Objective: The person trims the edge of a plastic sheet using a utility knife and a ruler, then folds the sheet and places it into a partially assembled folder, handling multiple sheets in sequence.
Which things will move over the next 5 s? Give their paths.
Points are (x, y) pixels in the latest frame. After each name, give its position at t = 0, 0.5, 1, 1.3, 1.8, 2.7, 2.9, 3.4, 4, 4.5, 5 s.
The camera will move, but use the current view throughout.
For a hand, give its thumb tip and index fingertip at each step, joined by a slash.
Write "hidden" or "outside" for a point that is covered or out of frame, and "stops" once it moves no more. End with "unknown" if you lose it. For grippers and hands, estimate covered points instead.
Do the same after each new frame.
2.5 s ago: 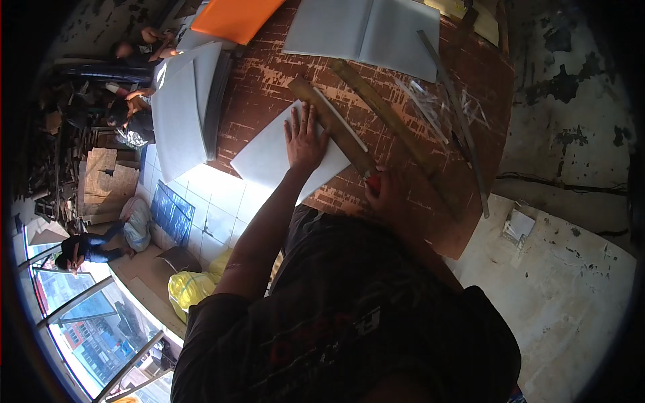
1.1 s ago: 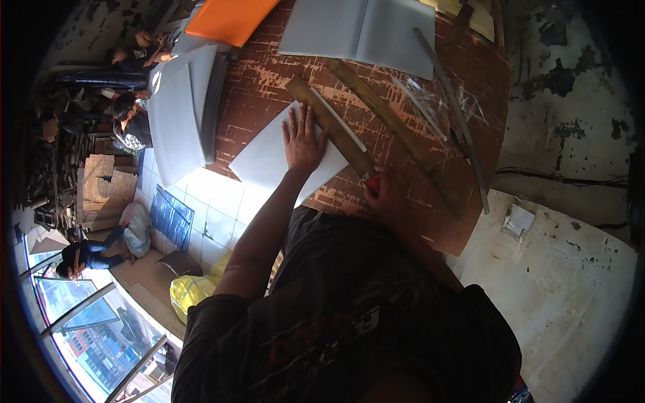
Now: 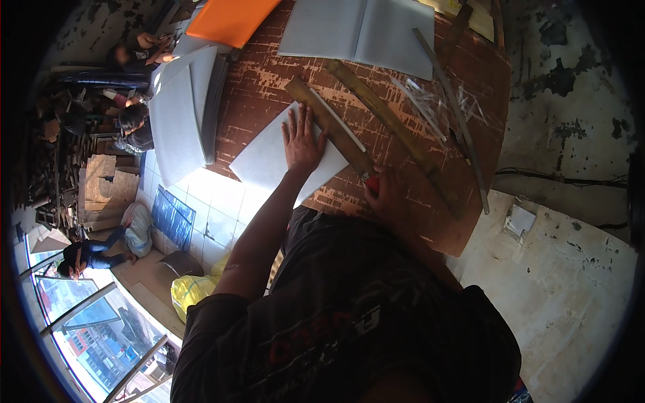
red utility knife: (372, 184) (372, 184) (372, 182) (391, 166) (347, 104) (322, 98) (327, 103) (360, 143) (389, 163) (317, 92) (325, 103)
right hand: (368, 186)/(377, 169) (368, 185)/(378, 174) (368, 184)/(378, 170) (376, 168)/(388, 161) (346, 111)/(351, 109) (320, 104)/(329, 104) (328, 111)/(334, 107) (358, 148)/(362, 143) (385, 167)/(390, 164) (318, 99)/(326, 94) (323, 111)/(332, 107)

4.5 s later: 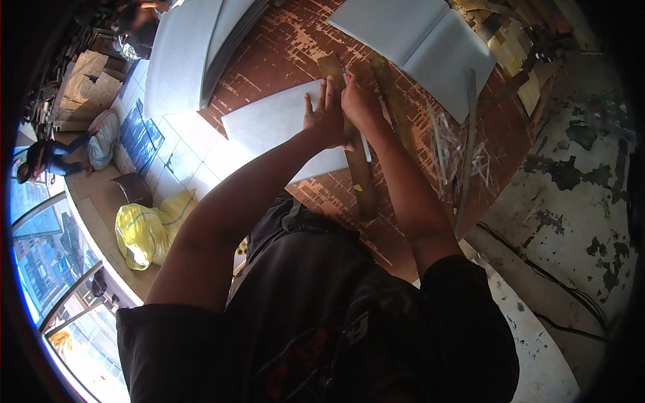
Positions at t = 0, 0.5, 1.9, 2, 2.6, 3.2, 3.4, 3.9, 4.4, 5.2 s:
red utility knife: (349, 78) (351, 93) (349, 82) (349, 84) (367, 132) (351, 83) (352, 86) (357, 81) (350, 84) (371, 167)
right hand: (346, 85)/(356, 84) (345, 100)/(356, 99) (345, 88)/(354, 89) (345, 88)/(354, 88) (365, 135)/(372, 132) (347, 87)/(356, 87) (349, 92)/(356, 90) (353, 88)/(363, 86) (344, 90)/(355, 90) (371, 174)/(377, 172)

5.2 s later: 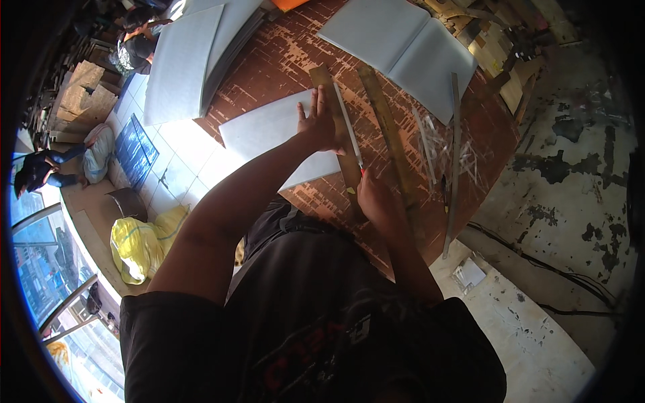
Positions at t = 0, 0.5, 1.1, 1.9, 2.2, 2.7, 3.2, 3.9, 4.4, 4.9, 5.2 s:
red utility knife: (363, 171) (374, 147) (365, 138) (459, 180) (373, 176) (360, 171) (362, 177) (376, 174) (380, 170) (401, 173) (407, 166)
thin plastic offcut strip: (348, 123) (348, 123) (350, 113) (428, 155) hidden hidden hidden hidden hidden hidden hidden
right hand: (363, 177)/(369, 176) (364, 146)/(374, 145) (357, 141)/(365, 142) (448, 173)/(454, 175) (370, 175)/(377, 176) (360, 175)/(366, 178) (362, 182)/(367, 181) (378, 160)/(369, 167) (382, 161)/(368, 163) (423, 164)/(411, 153) (411, 165)/(394, 152)

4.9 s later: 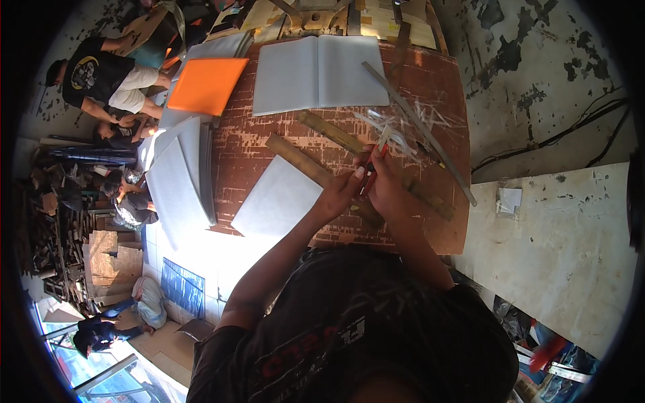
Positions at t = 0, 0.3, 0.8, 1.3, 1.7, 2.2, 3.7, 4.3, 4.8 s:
red utility knife: (373, 167) (368, 159) (358, 164) (367, 166) (368, 167) (369, 168) (341, 192) (346, 172) (354, 161)
left hand: (357, 167)/(362, 179) (348, 163)/(361, 171) (342, 162)/(330, 178) (350, 166)/(336, 179) (351, 167)/(336, 181) (352, 166)/(338, 183) (343, 180)/(347, 198) (338, 164)/(344, 184) (353, 175)/(353, 179)
right hand: (380, 148)/(366, 148) (367, 156)/(349, 157) (402, 162)/(383, 175) (401, 155)/(391, 181) (400, 153)/(396, 183) (400, 154)/(392, 181) (388, 191)/(392, 222) (425, 128)/(423, 141) (370, 169)/(375, 174)

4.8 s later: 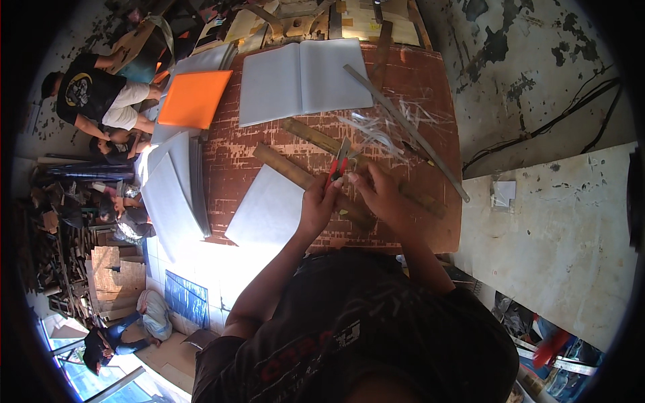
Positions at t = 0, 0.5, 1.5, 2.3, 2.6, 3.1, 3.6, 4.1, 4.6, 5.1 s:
red utility knife: (338, 166) (348, 173) (356, 178) (356, 176) (354, 175) (368, 168) (395, 149) (397, 156) (397, 156) hidden
wide brownish metal ruler: (302, 178) (302, 178) (302, 178) (302, 178) (302, 178) (302, 178) (302, 178) (304, 184) (345, 147) (393, 139)
folded translucent plastic sheet: (272, 214) (272, 214) (272, 214) (272, 214) (272, 214) (272, 214) (272, 214) (275, 214) (277, 208) (289, 194)
left hand: (337, 180)/(338, 184) (344, 194)/(340, 182) (354, 202)/(347, 188) (352, 201)/(345, 189) (351, 197)/(340, 189) (353, 203)/(347, 182) (272, 188)/(248, 180) (277, 189)/(245, 181) (257, 184)/(254, 180) (259, 175)/(255, 172)
right hand: (353, 173)/(359, 177) (345, 179)/(357, 175) (355, 178)/(361, 177) (359, 176)/(355, 184) (352, 179)/(353, 177) (366, 162)/(368, 163) (388, 144)/(399, 135) (337, 207)/(350, 193) (369, 180)/(379, 177) (387, 185)/(403, 183)

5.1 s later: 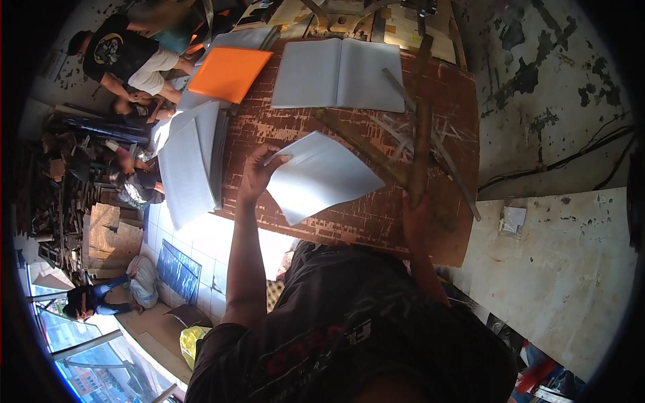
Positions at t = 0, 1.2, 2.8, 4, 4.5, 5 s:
wide brownish metal ruler: (421, 146) (407, 155) stops
folded translucent plastic sheet: (319, 176) (363, 201) (345, 137) (312, 63) (336, 71) (336, 69)
left hand: (287, 155)/(283, 151) (307, 168)/(304, 160) (293, 140)/(293, 140) (256, 70)/(271, 60) (305, 106)/(317, 107) (336, 114)/(340, 94)
right hand: (406, 191)/(421, 192) (356, 169)/(347, 160) (372, 176)/(368, 164) (393, 46)/(394, 34) (392, 75)/(399, 66) (397, 78)/(402, 66)

